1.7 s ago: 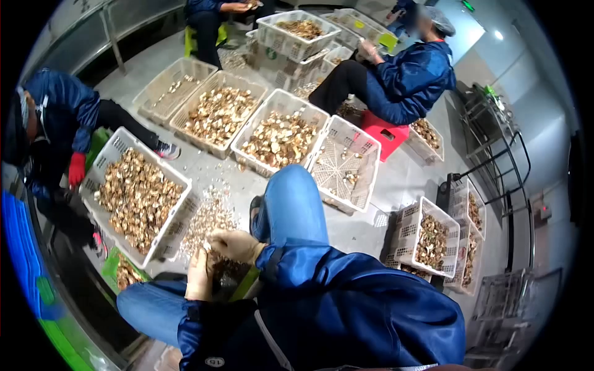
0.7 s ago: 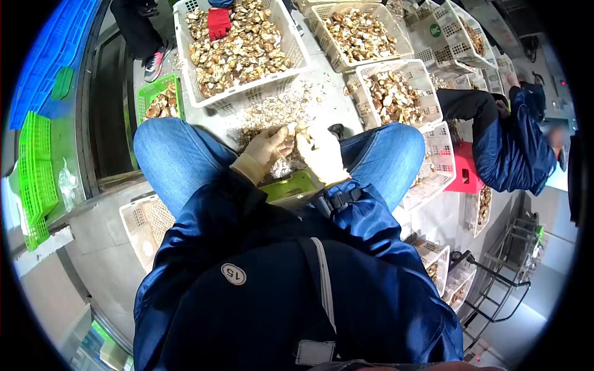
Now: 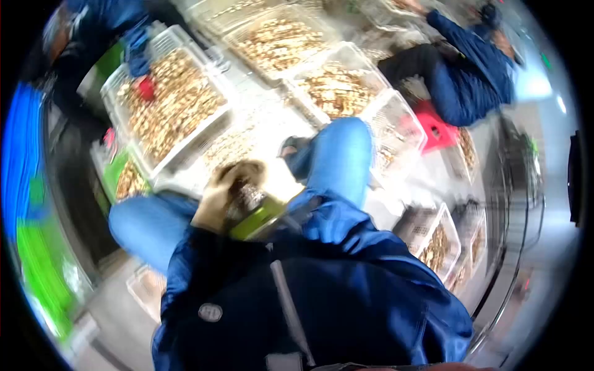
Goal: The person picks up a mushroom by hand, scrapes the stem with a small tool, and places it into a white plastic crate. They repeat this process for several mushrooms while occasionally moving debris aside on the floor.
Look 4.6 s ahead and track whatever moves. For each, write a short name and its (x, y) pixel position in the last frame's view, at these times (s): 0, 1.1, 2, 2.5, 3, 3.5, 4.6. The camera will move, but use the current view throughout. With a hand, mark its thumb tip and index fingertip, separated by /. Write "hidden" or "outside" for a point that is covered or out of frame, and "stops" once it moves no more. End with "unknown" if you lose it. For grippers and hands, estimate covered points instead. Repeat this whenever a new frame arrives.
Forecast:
small scraping knife: hidden (248, 154) hidden hidden hidden (220, 181) (217, 187)
small brown mushroom: (232, 174) (234, 159) (223, 140) hidden hidden hidden hidden
left hand: (233, 172)/(238, 167) (229, 167)/(227, 156) (210, 133)/(217, 132) (237, 64)/(240, 58) (152, 133)/(152, 119) (184, 109)/(181, 104) (185, 121)/(178, 107)
right hand: (245, 171)/(243, 169) (257, 156)/(253, 156) (247, 168)/(250, 170) (236, 177)/(238, 178) (236, 177)/(237, 176) (226, 181)/(225, 177) (222, 186)/(222, 184)

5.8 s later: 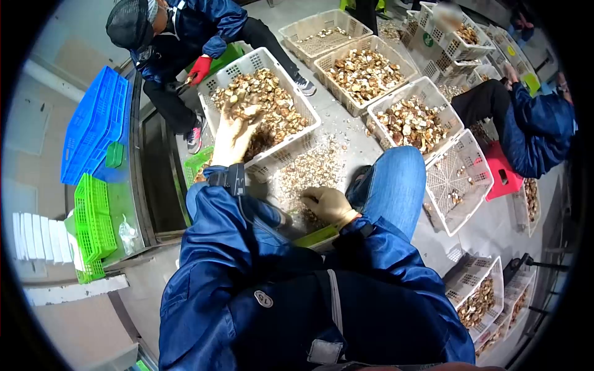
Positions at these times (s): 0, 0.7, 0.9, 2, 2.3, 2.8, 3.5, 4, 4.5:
small scraping knife: (303, 196) (313, 172) (315, 172) (312, 176) (312, 177) (314, 174) stops
brown-capped mushroom: (243, 113) (302, 169) (304, 171) (298, 181) (298, 182) (297, 172) (300, 175) (305, 172) (307, 172)
left hand: (239, 120)/(236, 97) (290, 169)/(297, 159) (292, 173)/(302, 166) (302, 191)/(300, 172) (299, 191)/(297, 176) (281, 168)/(298, 167) (287, 171)/(303, 172) (296, 174)/(310, 173) (296, 174)/(308, 170)
right hand: (304, 200)/(303, 196) (316, 177)/(315, 173) (318, 176)/(316, 174) (315, 183)/(316, 182) (313, 182)/(314, 181) (318, 181)/(320, 180) (314, 183)/(315, 181) (314, 180)/(316, 178) (318, 177)/(321, 174)

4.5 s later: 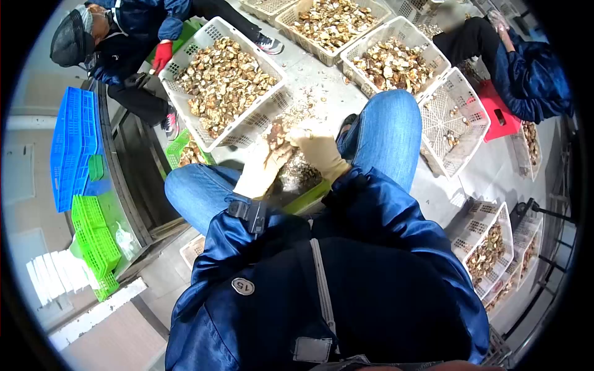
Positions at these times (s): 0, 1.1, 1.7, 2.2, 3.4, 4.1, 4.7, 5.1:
small scraping knife: (288, 134) hidden (303, 117) (291, 140) (267, 138) (259, 156) (274, 113) (283, 129)
brown-capped mushroom: (277, 134) (285, 127) (283, 111) hidden hidden hidden hidden hidden
large thick-stemmed mushroom: hidden hidden hidden hidden (228, 69) (201, 78) (235, 89) (265, 151)
left hand: (265, 138)/(278, 132) (282, 127)/(281, 118) (273, 112)/(277, 106) (293, 86)/(292, 76) (235, 73)/(229, 73) (181, 90)/(196, 79) (225, 104)/(226, 87) (248, 145)/(271, 144)
right hand: (289, 138)/(294, 133) (296, 127)/(309, 139) (307, 121)/(311, 125) (290, 140)/(296, 139) (269, 141)/(271, 138) (267, 157)/(268, 153) (276, 118)/(278, 115) (288, 133)/(289, 129)

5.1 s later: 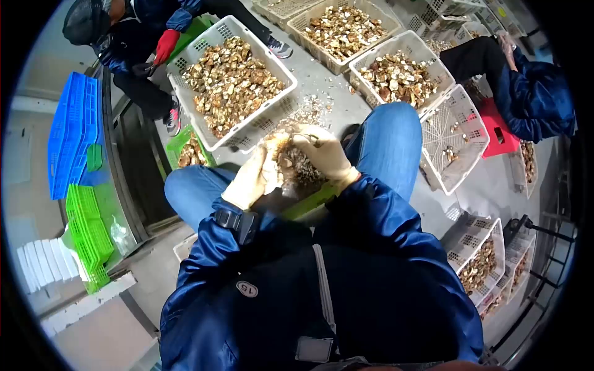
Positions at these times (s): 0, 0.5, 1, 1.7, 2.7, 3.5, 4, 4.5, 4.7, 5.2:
small scraping knife: (293, 134) (295, 142) (293, 142) (297, 145) (296, 146) (296, 141) stops
left hand: (257, 148)/(280, 148) (278, 155)/(278, 143) (278, 163)/(279, 146) (278, 171)/(277, 149) (280, 157)/(284, 150) (276, 160)/(274, 144) (272, 164)/(273, 149) (273, 157)/(267, 139) (276, 156)/(272, 142) (273, 155)/(278, 148)
right hand: (298, 140)/(299, 135) (301, 148)/(299, 142) (298, 149)/(300, 149) (300, 146)/(308, 154) (298, 149)/(305, 156) (299, 142)/(301, 147) (293, 152)/(296, 154) (298, 141)/(298, 140) (301, 141)/(302, 145) (298, 143)/(299, 148)

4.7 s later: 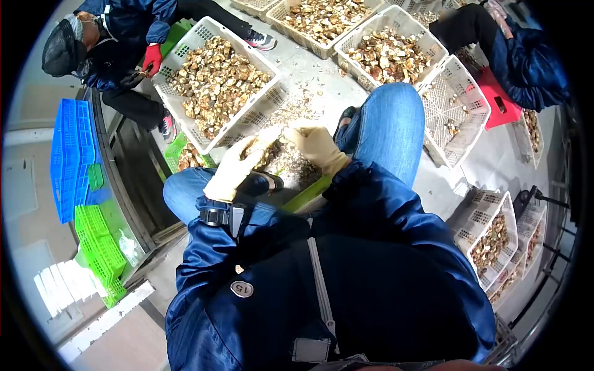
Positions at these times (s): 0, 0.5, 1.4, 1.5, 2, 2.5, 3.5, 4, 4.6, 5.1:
large thick-stemmed mushroom: (263, 144) (265, 156) (264, 162) (262, 160) (271, 158) (269, 149) (268, 149) (268, 149) (276, 152) (269, 154)
left hand: (263, 152)/(259, 138) (260, 151)/(266, 143) (256, 145)/(268, 143) (255, 145)/(266, 145) (262, 152)/(271, 144) (260, 165)/(257, 137) (256, 142)/(270, 141) (260, 141)/(275, 145) (271, 150)/(273, 147) (259, 141)/(277, 148)
right hand: (286, 133)/(289, 138) (284, 136)/(287, 141) (281, 142)/(288, 145) (282, 142)/(283, 139) (280, 142)/(285, 145) (284, 146)/(288, 145) (280, 136)/(279, 133) (282, 136)/(286, 132) (283, 140)/(290, 139) (280, 145)/(286, 143)

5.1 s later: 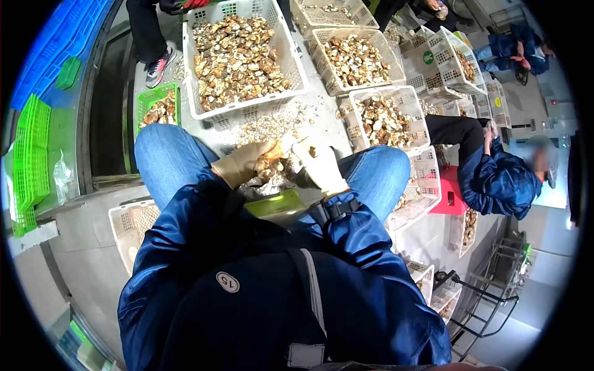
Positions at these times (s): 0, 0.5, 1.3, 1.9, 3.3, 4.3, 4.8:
large thick-stemmed mushroom: (274, 155) (273, 156) (270, 162) (269, 161) (273, 141) (276, 139) (281, 137)
left hand: (273, 139)/(282, 152) (273, 142)/(281, 153) (272, 144)/(282, 155) (271, 139)/(282, 156) (260, 159)/(276, 135) (274, 141)/(281, 139) (270, 140)/(284, 134)
right hand: (293, 153)/(297, 154) (294, 151)/(295, 150) (292, 159)/(298, 159) (303, 148)/(304, 148) (301, 144)/(305, 139) (297, 144)/(294, 143) (302, 140)/(297, 142)

